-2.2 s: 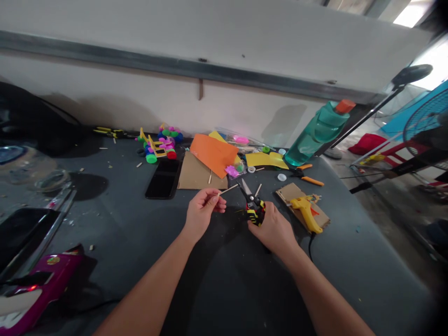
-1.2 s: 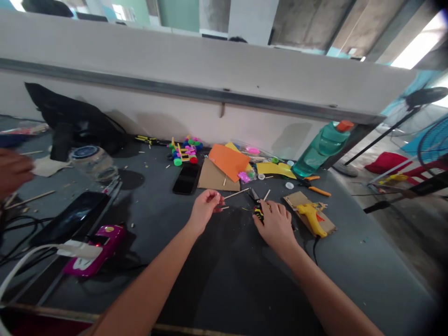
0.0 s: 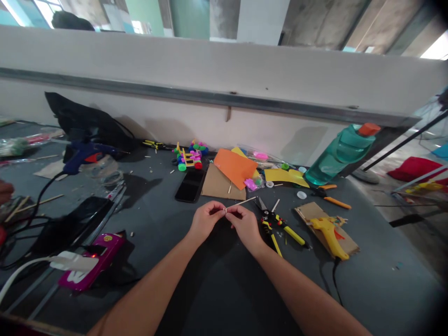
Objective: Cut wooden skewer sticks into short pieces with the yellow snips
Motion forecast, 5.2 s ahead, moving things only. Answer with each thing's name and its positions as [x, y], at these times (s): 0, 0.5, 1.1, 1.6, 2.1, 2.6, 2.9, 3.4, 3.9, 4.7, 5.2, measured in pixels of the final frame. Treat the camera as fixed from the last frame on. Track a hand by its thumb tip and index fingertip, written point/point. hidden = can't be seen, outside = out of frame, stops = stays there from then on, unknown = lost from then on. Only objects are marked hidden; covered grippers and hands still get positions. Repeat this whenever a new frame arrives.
left hand: [226, 211]/[226, 210] [227, 216]/[226, 216] [226, 220]/[225, 217] [227, 219]/[224, 217] [227, 218]/[224, 217] [224, 212]/[227, 217] [229, 219]/[230, 221] [234, 226]/[234, 224] [231, 222]/[233, 224] [232, 219]/[232, 224] [234, 218]/[235, 215]
right hand: [227, 213]/[225, 213] [228, 218]/[224, 215] [225, 223]/[221, 219] [226, 222]/[220, 220] [225, 222]/[221, 221] [228, 216]/[226, 215] [229, 216]/[228, 214] [234, 211]/[232, 211] stops

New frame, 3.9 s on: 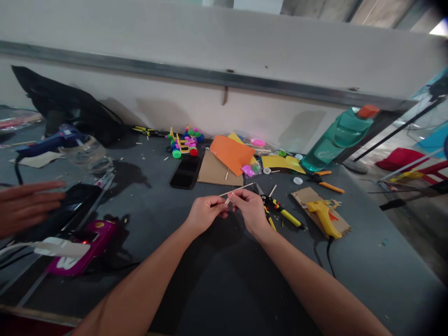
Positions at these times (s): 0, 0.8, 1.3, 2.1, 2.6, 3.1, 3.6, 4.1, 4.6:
short wooden skewer piece: [228, 201] [231, 198] hidden hidden hidden hidden hidden [230, 198] [242, 184]
left hand: [229, 205]/[230, 208] [230, 203]/[229, 207] [232, 201]/[233, 199] [230, 201]/[232, 204] [229, 203]/[230, 203] [228, 203]/[228, 203] [230, 202]/[228, 204] [227, 202]/[227, 203] [224, 200]/[221, 202]
right hand: [230, 196]/[230, 196] [232, 197]/[230, 196] [232, 197]/[230, 196] [232, 200]/[232, 200] [230, 201]/[229, 200] [230, 199]/[231, 195] [232, 198]/[230, 198] [233, 198]/[230, 197] [243, 180]/[242, 179]

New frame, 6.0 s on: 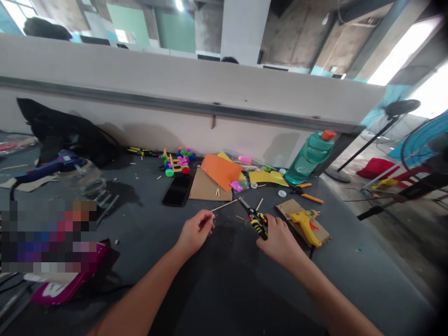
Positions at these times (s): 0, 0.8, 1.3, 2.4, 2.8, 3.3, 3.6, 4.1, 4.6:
yellow and black snips: [255, 219] [239, 240] [238, 238] [235, 238] [235, 239] [242, 235] [237, 238] [235, 241] [232, 241]
left hand: [212, 220]/[214, 219] [216, 222]/[218, 223] [216, 221]/[217, 220] [216, 221]/[216, 220] [215, 223]/[216, 221] [217, 218]/[219, 220] [216, 218]/[215, 226] [216, 219]/[215, 228] [216, 219]/[217, 224]
right hand: [261, 238]/[263, 218] [251, 258]/[245, 233] [252, 260]/[246, 232] [248, 260]/[243, 232] [248, 263]/[243, 234] [251, 255]/[245, 233] [249, 258]/[243, 232] [249, 264]/[242, 237] [243, 264]/[241, 239]

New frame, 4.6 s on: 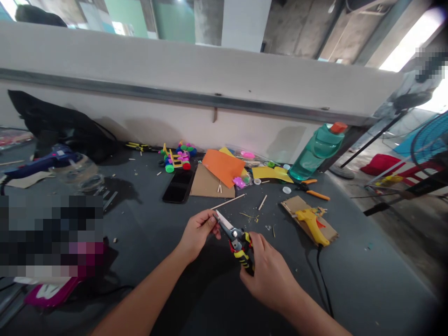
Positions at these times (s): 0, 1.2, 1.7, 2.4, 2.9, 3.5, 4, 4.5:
yellow and black snips: [237, 242] [239, 245] [253, 228] [255, 220] [247, 208] stops
short wooden skewer piece: [215, 216] [215, 218] [214, 218] [203, 208] [207, 205] [204, 206] [205, 208] [204, 210]
short wooden skewer piece: [219, 189] [219, 189] [219, 189] [219, 189] [218, 188] [206, 206] stops
left hand: [219, 217]/[220, 223] [221, 220]/[217, 231] [216, 217]/[220, 216] [207, 206]/[207, 205] [210, 206]/[208, 208] [206, 204]/[208, 209] stops
right hand: [248, 264]/[245, 238] [250, 271]/[248, 254] [257, 245]/[261, 230] [257, 233]/[261, 217] [222, 192]/[221, 189] [211, 212]/[208, 202] [211, 214]/[206, 205] [209, 218]/[204, 203]

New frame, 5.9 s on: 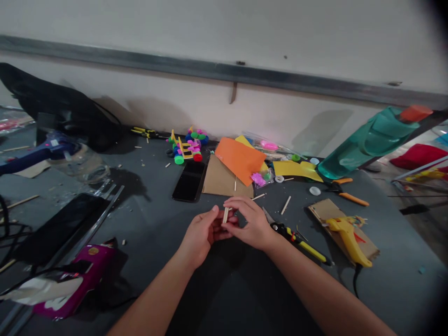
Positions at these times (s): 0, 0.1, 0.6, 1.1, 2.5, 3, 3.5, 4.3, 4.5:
yellow and black snips: [290, 236] [290, 236] [290, 236] [284, 240] [276, 263] [277, 261] [281, 260] [305, 257] [305, 257]
short wooden skewer piece: [225, 216] [225, 214] [223, 214] [229, 218] [231, 227] [231, 227] [231, 227] [224, 210] [225, 212]
short wooden skewer piece: [227, 216] [228, 214] [225, 215] [231, 221] [235, 229] [234, 229] [234, 229] [226, 211] [227, 213]
left hand: [220, 208]/[232, 214] [217, 206]/[232, 212] [230, 216]/[233, 213] [234, 222]/[236, 224] [234, 229]/[237, 239] [234, 228]/[236, 240] [234, 228]/[235, 241] [229, 212]/[230, 220] [229, 214]/[231, 220]
right hand: [226, 223]/[224, 208] [227, 222]/[225, 206] [227, 222]/[220, 207] [281, 259]/[289, 228] [285, 288]/[270, 245] [284, 285]/[266, 248] [285, 279]/[270, 245] [259, 200]/[255, 199] [235, 185]/[236, 183]

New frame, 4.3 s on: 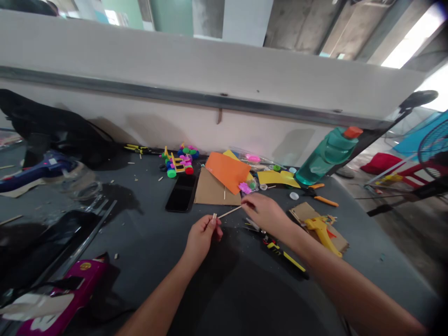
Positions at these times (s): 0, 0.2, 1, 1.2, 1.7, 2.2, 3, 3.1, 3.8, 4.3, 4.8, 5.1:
short wooden skewer piece: [214, 217] [216, 218] [216, 219] [217, 220] [218, 222] [219, 222] [221, 220] [222, 220] [223, 224] [221, 222] stops
short wooden skewer piece: [224, 194] [224, 191] [222, 221] [221, 224] [220, 226] [221, 224] [224, 220] [224, 220] [225, 224] [223, 222] stops
short wooden skewer piece: [216, 217] [217, 218] [218, 219] [218, 220] [219, 222] [221, 222] [223, 220] [223, 220] [225, 224] [222, 222] stops
left hand: [219, 218]/[221, 226] [219, 220]/[221, 226] [222, 220]/[225, 225] [221, 221]/[226, 227] [224, 224]/[226, 232] [227, 226]/[229, 234] [225, 225]/[227, 232] [225, 225]/[227, 233] [226, 228]/[228, 237] [224, 226]/[229, 229] [217, 224]/[221, 223] [216, 224]/[221, 223]
right hand: [245, 206]/[242, 205] [224, 194]/[225, 193] [223, 220]/[224, 215] [223, 221]/[224, 218] [221, 223]/[218, 222] [223, 221]/[218, 221] [223, 222]/[217, 217] [222, 223]/[216, 218] [224, 223]/[219, 219] [226, 222]/[220, 221] [244, 230]/[243, 209] [279, 259]/[277, 228]

